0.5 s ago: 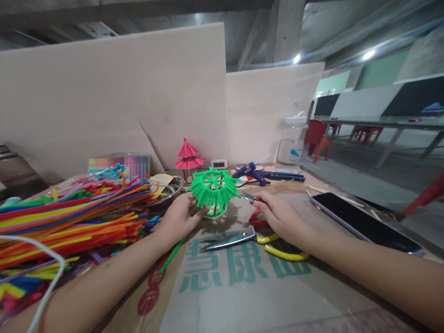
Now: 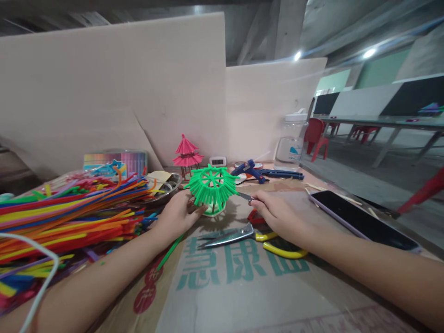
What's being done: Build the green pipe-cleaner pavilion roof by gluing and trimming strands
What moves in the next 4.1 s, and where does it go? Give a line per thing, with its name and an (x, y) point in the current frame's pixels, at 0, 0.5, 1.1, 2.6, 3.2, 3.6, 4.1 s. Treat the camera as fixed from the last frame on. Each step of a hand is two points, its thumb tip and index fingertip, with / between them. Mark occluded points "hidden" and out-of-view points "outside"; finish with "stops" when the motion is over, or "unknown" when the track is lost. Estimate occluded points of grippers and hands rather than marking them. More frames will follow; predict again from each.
green pipe-cleaner pavilion: (212, 189) (212, 189) (224, 195) (214, 200) (214, 192) (216, 193) (213, 191)
small metal thread snips: (246, 197) (249, 194) (268, 226) (267, 193) (253, 194) (250, 196) (248, 198)
left hand: (208, 205)/(200, 204) (207, 205)/(202, 199) (204, 211)/(209, 197) (201, 210)/(208, 196) (210, 209)/(206, 202) (211, 210)/(205, 206) (208, 207)/(202, 198)
right hand: (253, 200)/(254, 210) (254, 199)/(251, 204) (263, 208)/(243, 203) (253, 192)/(260, 205) (255, 201)/(253, 207) (254, 201)/(251, 208) (253, 203)/(251, 212)

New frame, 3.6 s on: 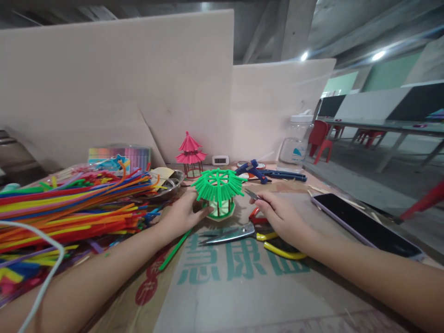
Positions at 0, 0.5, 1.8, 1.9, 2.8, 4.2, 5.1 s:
small metal thread snips: (253, 195) (250, 197) (251, 196) (251, 196) (259, 224) (266, 212) (263, 213)
left hand: (213, 208)/(207, 203) (210, 205)/(205, 196) (209, 205)/(204, 197) (210, 205)/(203, 197) (214, 210)/(209, 201) (210, 208)/(211, 202) (212, 209)/(215, 195)
right hand: (257, 201)/(253, 208) (255, 202)/(253, 211) (255, 201)/(254, 211) (254, 202)/(254, 211) (266, 214)/(251, 208) (272, 204)/(254, 192) (272, 200)/(255, 201)

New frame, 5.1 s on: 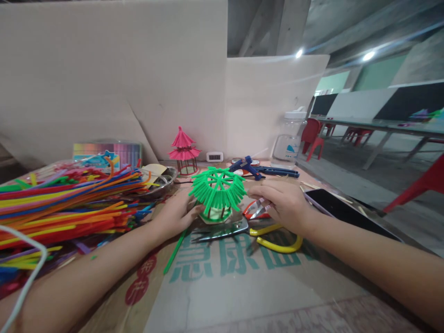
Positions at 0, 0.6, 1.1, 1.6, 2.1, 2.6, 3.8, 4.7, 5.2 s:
small metal thread snips: (256, 209) (251, 232) (251, 225) (253, 227) (258, 219) (255, 225) (254, 228) (256, 224) (252, 226)
left hand: (205, 206)/(208, 192) (204, 203)/(200, 206) (205, 207)/(204, 209) (206, 209)/(205, 211) (207, 209)/(205, 207) (201, 197)/(198, 190) (205, 205)/(207, 203) (207, 206)/(204, 192) (210, 214)/(201, 213)
right hand: (264, 197)/(248, 198) (256, 211)/(242, 211) (259, 207)/(245, 203) (258, 208)/(249, 210) (263, 204)/(247, 203) (256, 210)/(252, 215) (258, 208)/(248, 211) (255, 209)/(254, 215) (260, 215)/(255, 219)

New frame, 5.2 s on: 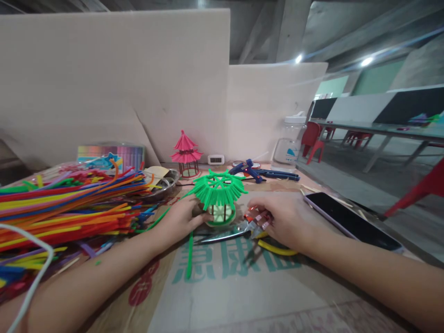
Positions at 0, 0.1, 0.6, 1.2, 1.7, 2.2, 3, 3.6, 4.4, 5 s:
small metal thread snips: (254, 228) (252, 231) (251, 230) (253, 233) (253, 229) (256, 221) (257, 210) (256, 220) (257, 226) (252, 232)
left hand: (212, 216)/(203, 215) (212, 216)/(205, 217) (208, 207)/(206, 200) (213, 212)/(206, 207) stops
right hand: (262, 217)/(257, 221) (260, 216)/(256, 221) (260, 214)/(255, 221) (258, 213)/(251, 218) (261, 211)/(246, 208) (264, 209)/(247, 205) (262, 199)/(246, 192) (261, 201)/(250, 201) (261, 208)/(248, 205) (260, 215)/(252, 218)

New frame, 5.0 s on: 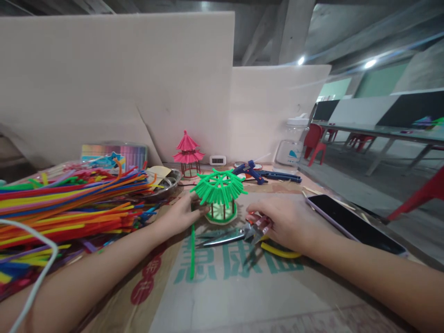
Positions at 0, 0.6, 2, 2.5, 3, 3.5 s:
small metal thread snips: (254, 233) (256, 231) (256, 227) (256, 232) (256, 226) (263, 227)
right hand: (262, 216)/(254, 220) (258, 211)/(249, 209) (259, 213)/(253, 211) (259, 214)/(253, 217) (269, 212)/(251, 207) (271, 212)/(250, 208)

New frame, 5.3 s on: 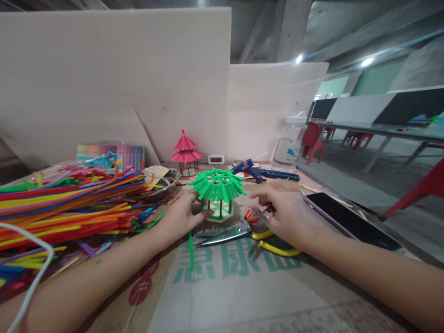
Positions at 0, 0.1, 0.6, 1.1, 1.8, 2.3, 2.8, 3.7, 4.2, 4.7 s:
green pipe-cleaner pavilion: hidden (215, 190) (210, 188) (211, 189) (207, 182) (207, 182) (208, 182) (212, 185) (201, 176) (200, 176)
small metal thread snips: (263, 215) (265, 204) (257, 187) (253, 188) (245, 196) (244, 196) (260, 205) (255, 200) (278, 177) (285, 173)
right hand: (255, 202)/(250, 198) (254, 202)/(251, 199) (258, 194)/(249, 190) (256, 194)/(247, 186) (254, 200)/(247, 199) (252, 202)/(244, 198) (247, 208)/(247, 208) (235, 211)/(243, 215) (262, 178)/(269, 189) (266, 176)/(270, 184)

